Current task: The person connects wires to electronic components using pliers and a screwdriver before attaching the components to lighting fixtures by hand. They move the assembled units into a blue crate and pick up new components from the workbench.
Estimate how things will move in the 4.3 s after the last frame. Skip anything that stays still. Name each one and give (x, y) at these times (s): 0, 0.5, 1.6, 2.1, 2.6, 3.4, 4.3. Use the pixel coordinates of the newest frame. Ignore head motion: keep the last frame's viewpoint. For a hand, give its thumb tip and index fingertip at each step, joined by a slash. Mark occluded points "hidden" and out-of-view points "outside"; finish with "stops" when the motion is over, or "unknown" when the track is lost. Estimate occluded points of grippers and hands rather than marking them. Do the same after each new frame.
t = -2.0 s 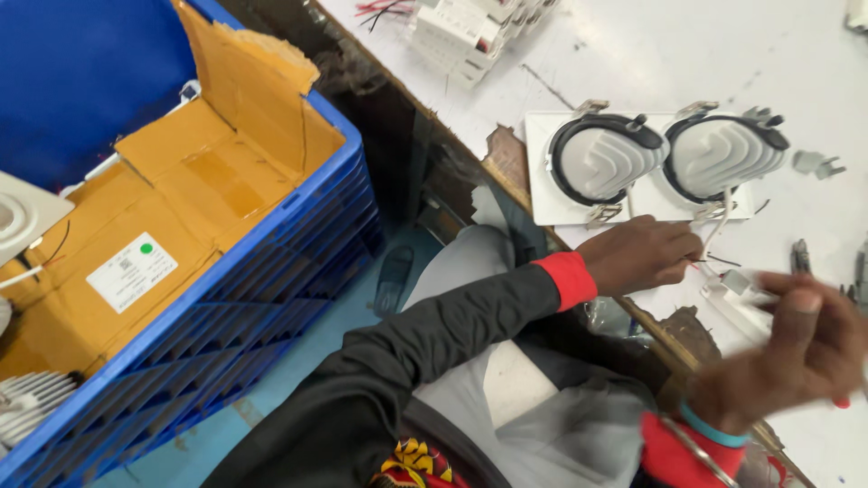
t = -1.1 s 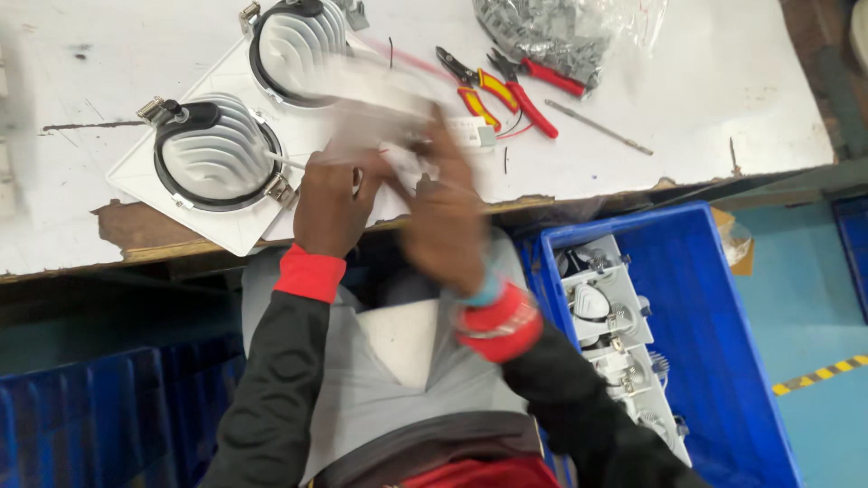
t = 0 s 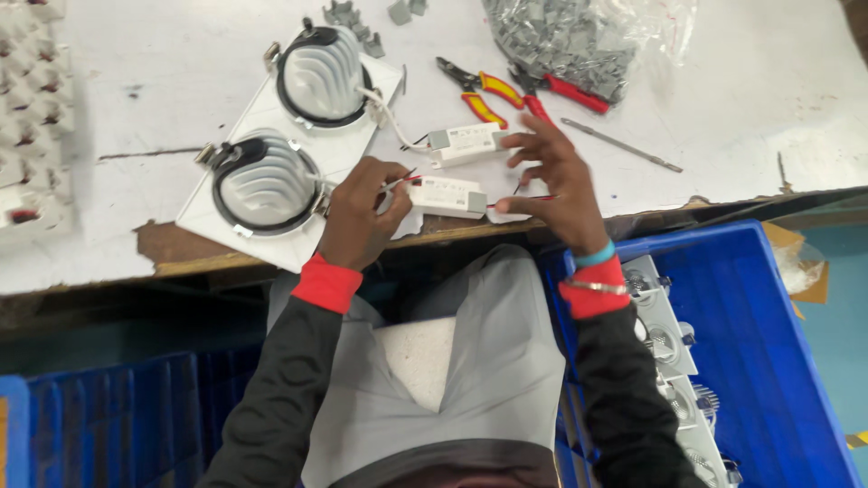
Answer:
thin metal screwdriver: (621, 145) (621, 145) hidden (479, 164) (462, 188) (515, 146) (504, 145)
left hand: (402, 186)/(402, 177) (402, 176)/(399, 170) (406, 197)/(400, 184) (413, 208)/(403, 197) (408, 197)/(404, 197) (411, 206)/(408, 194) (413, 209)/(410, 203)
right hand: (496, 207)/(519, 124) (435, 178)/(437, 156) (658, 100)/(655, 93) (450, 174)/(456, 178) (434, 201)/(435, 209) (597, 112)/(518, 164) (584, 111)/(515, 166)

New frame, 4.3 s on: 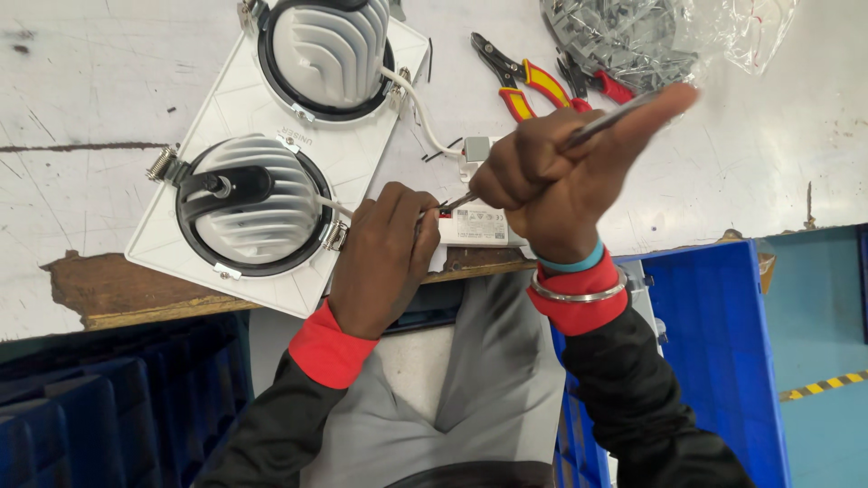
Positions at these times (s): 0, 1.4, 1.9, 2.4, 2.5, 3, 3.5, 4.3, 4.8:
thin metal screwdriver: (563, 145) (524, 125) (524, 126) (530, 121) (539, 132) (674, 180) stops
small grey terminal cover: hidden hidden hidden hidden hidden outside outside outside (446, 283)
left hand: (434, 217)/(431, 208) (424, 218)/(436, 191) (423, 217)/(425, 204) (422, 212)/(450, 185) (422, 207)/(450, 182) (403, 227)/(435, 189) (391, 213)/(413, 199) (405, 196)/(408, 184) (396, 200)/(401, 188)
right hand: (691, 129)/(578, 180) (609, 95)/(528, 165) (620, 105)/(533, 167) (623, 106)/(537, 164) (628, 114)/(540, 166) (659, 156)/(650, 161) (630, 129)/(629, 111) outside (446, 216)/(433, 187)

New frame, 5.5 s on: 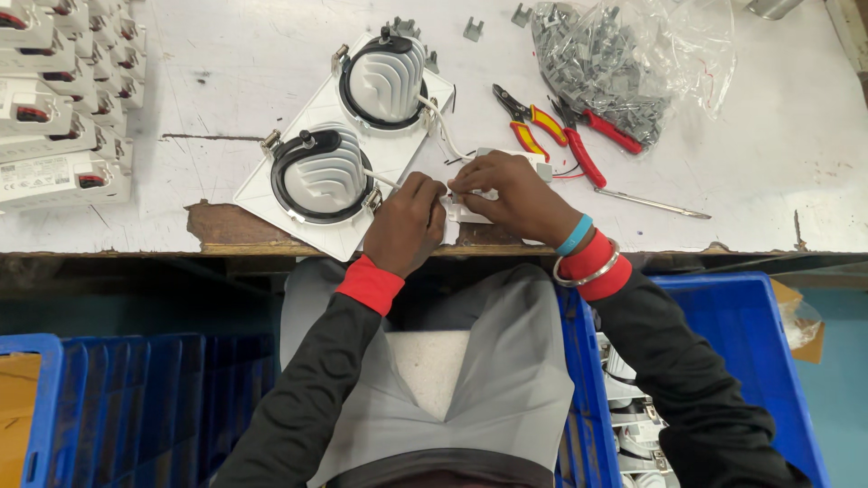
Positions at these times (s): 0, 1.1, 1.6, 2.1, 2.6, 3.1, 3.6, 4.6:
white twin-spotlight fixture: (353, 136) (353, 136) (353, 136) (353, 136) (353, 136) (383, 134) (382, 131) (405, 174)
white LED driver box: (475, 206) (478, 202) (476, 204) (483, 194) (363, 81) (375, 113) (375, 113) (407, 149)
white LED driver box: (518, 163) (518, 163) (518, 163) (518, 163) (518, 163) (518, 163) (516, 89) (483, 135)
left hand: (439, 202)/(441, 194) (464, 214)/(454, 186) (455, 204)/(454, 184) (454, 194)/(446, 177) (326, 141)/(315, 122) (338, 142)/(322, 124) (346, 120)/(327, 114) (368, 161)/(374, 169)
right hand: (465, 203)/(454, 188) (459, 216)/(472, 183) (456, 211)/(471, 186) (479, 204)/(509, 171) (363, 104)/(374, 63) (512, 153)/(495, 121) (509, 110)/(518, 73) (495, 148)/(478, 109)

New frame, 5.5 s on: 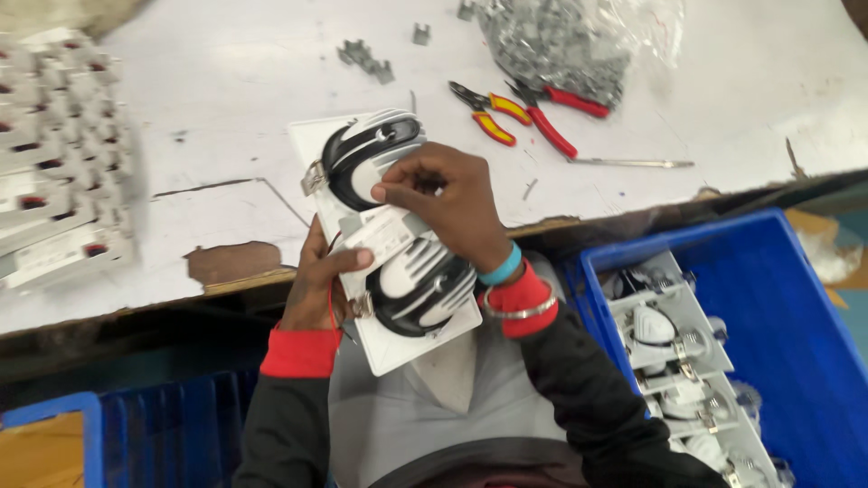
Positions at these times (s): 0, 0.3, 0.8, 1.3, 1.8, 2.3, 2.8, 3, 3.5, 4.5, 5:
white twin-spotlight fixture: (389, 237) (426, 278) (368, 213) (281, 100) (287, 8) (298, 10) stops
white LED driver box: (380, 241) (428, 287) (388, 204) (265, 61) outside outside outside outside outside hidden hidden
white LED driver box: (376, 228) (414, 276) (368, 191) (254, 54) outside outside outside outside outside hidden hidden
bunch of small grey plastic covers: (364, 60) (364, 60) (364, 60) (364, 60) (364, 60) (364, 60) (364, 60) (380, 53) (443, 81) hidden hidden
left hand: (365, 253)/(350, 194) (389, 314)/(386, 245) (341, 215)/(358, 190) (238, 72)/(264, 70) outside outside outside (425, 74)/(395, 29) (478, 43)/(478, 23) unknown
right hand: (382, 190)/(395, 180) (466, 228)/(489, 184) (470, 181)/(458, 161) (459, 190)/(461, 182) (462, 184)/(462, 178) (460, 181)/(461, 176) (463, 182)/(464, 176) (466, 179)/(467, 173) (463, 169)/(464, 166) (436, 198)/(436, 194) unknown

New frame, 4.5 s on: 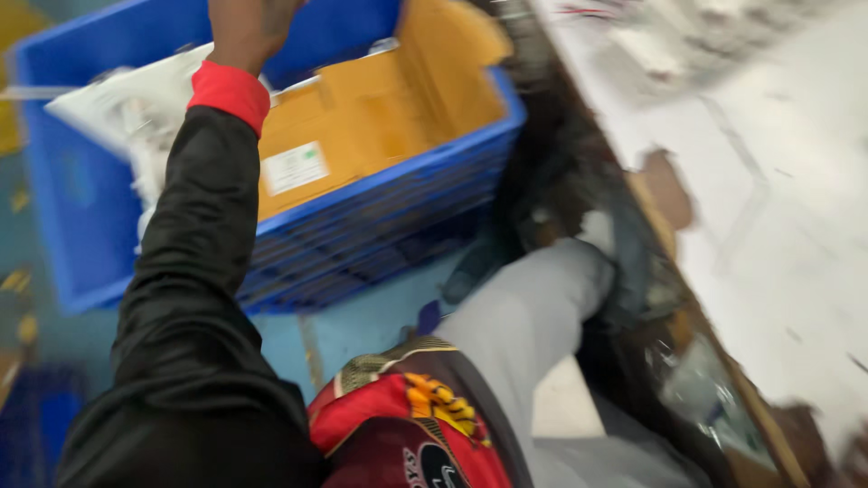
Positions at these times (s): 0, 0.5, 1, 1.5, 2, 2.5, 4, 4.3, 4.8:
white twin-spotlight fixture: (142, 98) (182, 100) (333, 60) (863, 350) hidden hidden (829, 213) stops

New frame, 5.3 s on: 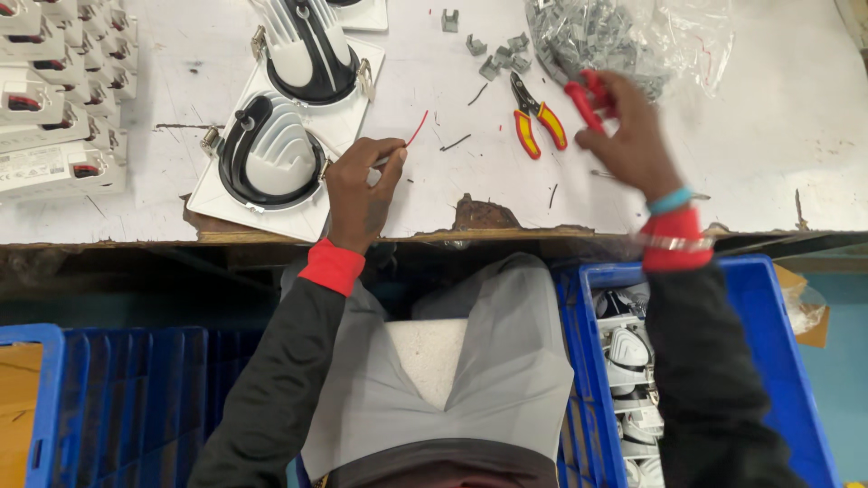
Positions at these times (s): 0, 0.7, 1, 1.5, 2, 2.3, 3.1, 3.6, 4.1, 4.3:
red-handled wire cutters: (586, 98) (447, 168) (446, 169) (445, 172) (631, 142) (649, 148) (656, 163) stops
yellow-and-red wire stripper: (534, 118) (534, 118) (534, 118) (534, 118) (534, 118) (534, 118) (532, 126) (426, 160) (410, 160) (414, 164)
left hand: (402, 154)/(399, 146) (389, 146)/(388, 145) (388, 149)/(389, 149) (385, 148)/(388, 147) (400, 163)/(398, 154) (393, 165)/(389, 157) (401, 160)/(395, 153) (365, 144)/(363, 143) stops
right hand: (570, 147)/(580, 84) (461, 197)/(435, 154) (440, 191)/(429, 171) (435, 188)/(438, 164) (602, 157)/(643, 133) (625, 162)/(667, 135) (519, 137)/(540, 138) (421, 182)/(434, 170) (398, 187)/(423, 186) (400, 187)/(424, 186)

